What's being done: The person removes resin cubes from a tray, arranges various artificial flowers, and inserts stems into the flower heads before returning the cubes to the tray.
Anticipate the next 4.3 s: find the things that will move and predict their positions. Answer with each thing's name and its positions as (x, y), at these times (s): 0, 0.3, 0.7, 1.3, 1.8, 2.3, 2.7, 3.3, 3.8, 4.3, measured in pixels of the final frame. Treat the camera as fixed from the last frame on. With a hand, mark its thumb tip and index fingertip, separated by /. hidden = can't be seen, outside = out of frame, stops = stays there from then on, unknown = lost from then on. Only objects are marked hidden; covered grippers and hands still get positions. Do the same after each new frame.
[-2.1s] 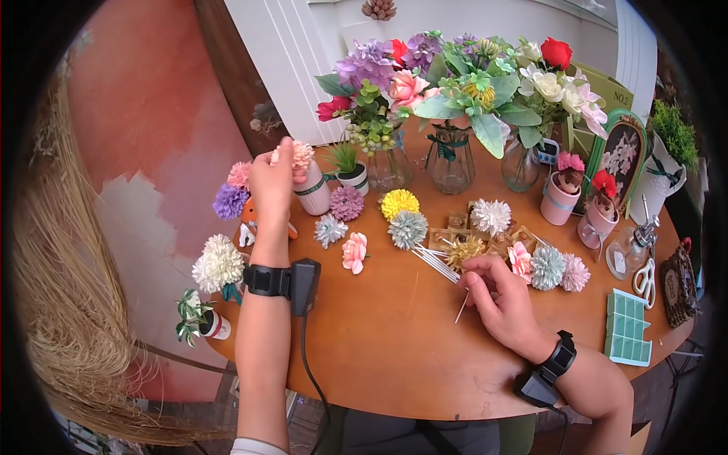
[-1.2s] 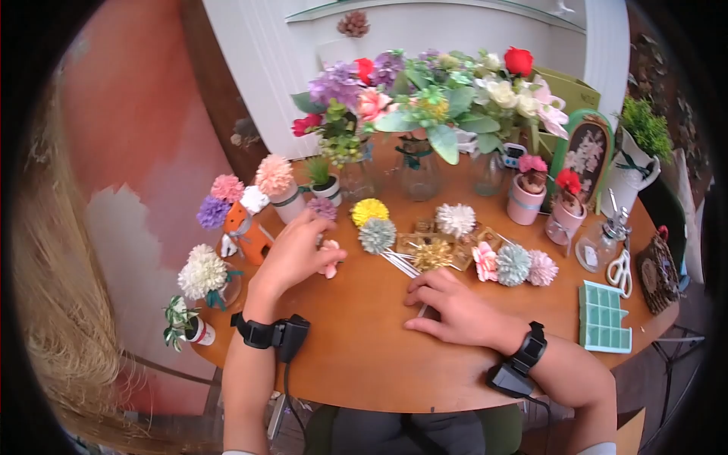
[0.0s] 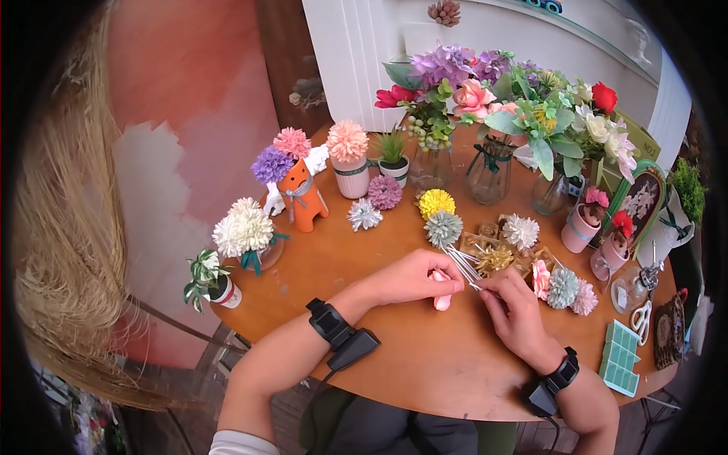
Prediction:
pale pink rose head: (441, 290) (445, 296) (445, 298) (445, 297) (452, 299) (464, 269) (300, 153) (266, 145) (280, 148) (302, 150)
left hand: (458, 291)/(456, 291) (456, 301)/(459, 293) (454, 302)/(457, 296) (459, 299)/(460, 295) (465, 305)/(466, 298) (466, 286)/(471, 254) (313, 161)/(296, 134) (274, 156)/(263, 136) (288, 160)/(277, 136) (344, 174)/(338, 153)
right hand: (484, 294)/(482, 284) (483, 298)/(481, 290) (479, 303)/(477, 297) (479, 304)/(476, 295) (474, 306)/(481, 300) (488, 295)/(488, 276) (490, 292)/(495, 271) (488, 296)/(490, 276) (486, 297)/(488, 278) (479, 306)/(478, 289)

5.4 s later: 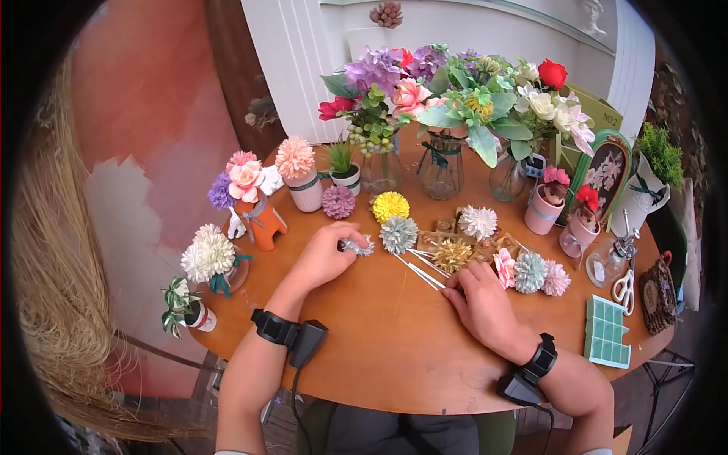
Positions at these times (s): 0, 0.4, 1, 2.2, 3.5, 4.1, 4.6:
small silver-grey flower head: (359, 245) (358, 250) (370, 273) (414, 313) (415, 318) (415, 317) (424, 289)
thin white stem stick: (427, 276) (429, 277) (428, 280) (443, 290) (436, 292) (433, 294) (453, 258)
left hand: (351, 249)/(359, 239) (355, 242)/(350, 238) (374, 273)/(370, 268) (421, 313)/(423, 302) (423, 313)/(422, 306) (425, 313)/(419, 307) (420, 299)/(422, 281)
right hand: (449, 292)/(456, 288) (451, 291)/(459, 287) (451, 295)/(459, 290) (434, 299)/(433, 293) (431, 309)/(427, 302) (431, 308)/(428, 300) (437, 283)/(438, 272)

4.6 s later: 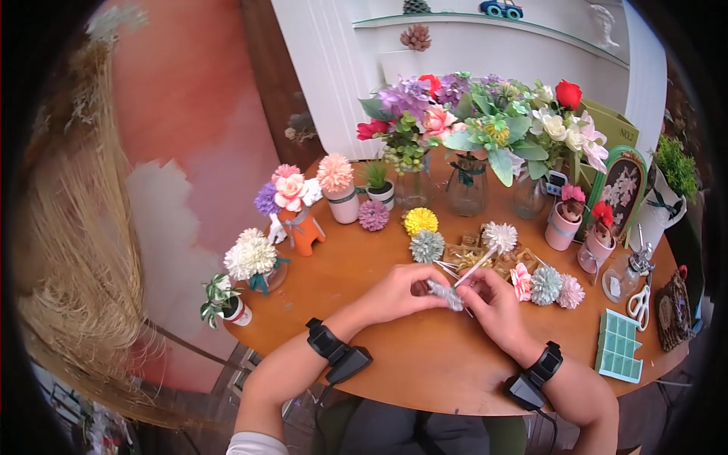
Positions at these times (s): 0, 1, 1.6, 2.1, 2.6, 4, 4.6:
small silver-grey flower head: (446, 296) (226, 222) (273, 228) (242, 241) stops
grey-green pompom flower: (427, 246) (427, 246) (427, 246) (428, 246) (436, 290) (439, 302) (441, 304)
thin white stem stick: (473, 268) (236, 239) hidden hidden hidden hidden hidden
thin white stem stick: hidden (439, 282) (439, 282) (443, 289) (463, 286) (474, 292) (471, 299)
left hand: (442, 304)/(445, 288) (214, 212)/(218, 224) (279, 224)/(270, 217) (428, 256)/(433, 234) (428, 286)/(440, 278) (437, 308)/(445, 294) (440, 309)/(448, 296)
right hand: (458, 291)/(460, 281) (456, 301)/(458, 291) (448, 316)/(447, 296) (474, 306)/(470, 299) (485, 309)/(485, 301) (458, 301)/(452, 295) (454, 308)/(448, 297)

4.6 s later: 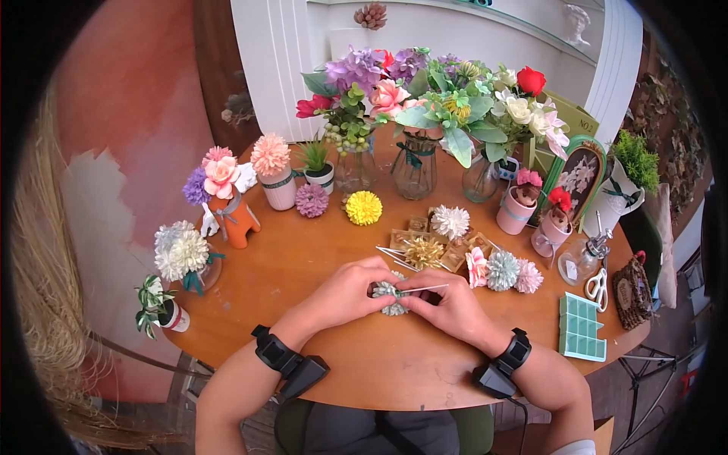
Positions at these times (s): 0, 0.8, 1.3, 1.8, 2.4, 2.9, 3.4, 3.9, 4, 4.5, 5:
grey-green pompom flower: (392, 295) (399, 295) (415, 302) (382, 254) (127, 236) (148, 234) (169, 240) (176, 247) stops
mauve pompom flower: (312, 200) (312, 200) (312, 200) (312, 200) (312, 200) (312, 200) (312, 200) (312, 200) (312, 200) (316, 206) (341, 263)
thin white stem stick: (425, 289) (429, 281) (430, 264) hidden hidden hidden hidden hidden hidden hidden hidden
left hand: (392, 301)/(399, 287) (400, 308)/(405, 285) (409, 315)/(416, 292) (374, 258)/(381, 240) (116, 223)/(129, 230) (140, 217)/(148, 231) (166, 229)/(151, 238) (282, 267)/(275, 243) (329, 278)/(321, 246) (327, 223)/(321, 213) (351, 285)/(347, 255)
right hand: (408, 299)/(400, 288) (419, 285)/(418, 281) (425, 270)/(422, 282) (426, 270)/(413, 289) (417, 276)/(410, 295) (417, 277)/(412, 295) (417, 280)/(411, 297) (421, 292)/(420, 277) (422, 293)/(422, 277) (436, 292)/(433, 284) (440, 295)/(438, 287)

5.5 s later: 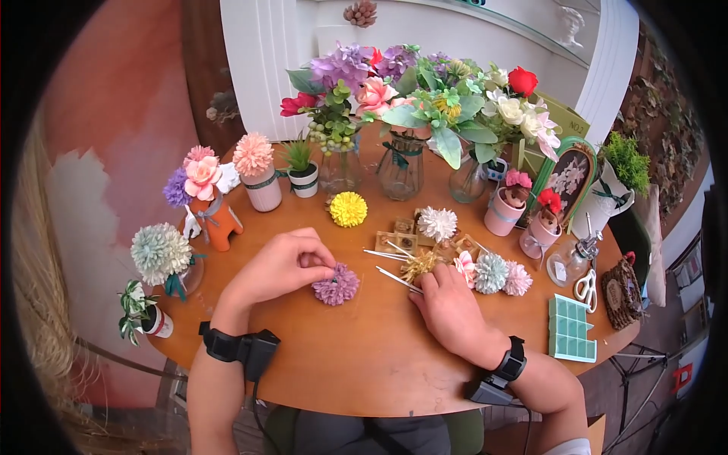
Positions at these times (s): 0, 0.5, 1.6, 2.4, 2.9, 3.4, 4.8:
mauve pompom flower: (336, 284) (341, 288) (379, 309) (377, 311) (387, 289) (287, 106) (235, 144)
thin white stem stick: (399, 280) (395, 284) (408, 287) (399, 295) (346, 254) hidden hidden
left hand: (332, 276)/(329, 265) (340, 294)/(340, 282) (381, 314)/(382, 300) (380, 310)/(380, 302) (375, 271)/(382, 272) (303, 207)/(359, 245) (348, 239)/(344, 243)
right hand: (421, 296)/(426, 288) (415, 296)/(423, 292) (402, 296)/(401, 288) (393, 305)/(393, 301) (385, 317)/(383, 268) (292, 122)/(285, 84) (368, 283)/(374, 266)

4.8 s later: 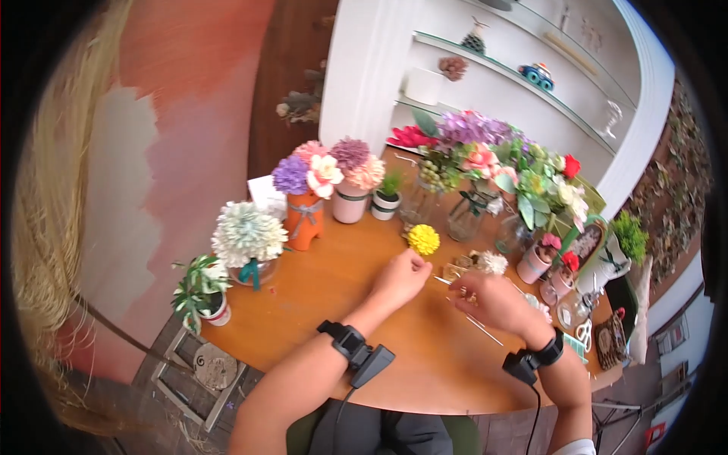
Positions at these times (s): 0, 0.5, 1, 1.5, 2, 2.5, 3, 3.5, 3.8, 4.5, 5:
white pompom flower: (491, 264) (491, 264) (506, 258) (448, 300) (455, 317) (457, 320) (450, 321) (449, 321) (449, 321) (454, 331) (453, 339)
thin white stem stick: (488, 333) (488, 333) (488, 333) hidden hidden hidden (475, 319) (470, 320) (460, 313) (486, 308) (477, 316)
left hand: (429, 264)/(419, 267) (435, 275)/(428, 277) (441, 275)/(439, 276) (457, 303)/(457, 292) (456, 325)/(465, 295) (459, 317)/(464, 301) (455, 328)/(455, 319) (455, 327)/(455, 316) (455, 327)/(455, 316) (459, 337)/(461, 326) (457, 342)/(455, 330)
right hand: (455, 302)/(459, 289) (484, 311)/(490, 304) (510, 279)/(514, 268) (470, 327)/(467, 315) (468, 329)/(470, 314) (467, 331)/(466, 321) (486, 324)/(491, 318) (485, 325)/(489, 323) (483, 325)/(487, 323) (488, 319)/(487, 312) (475, 329)/(476, 323)

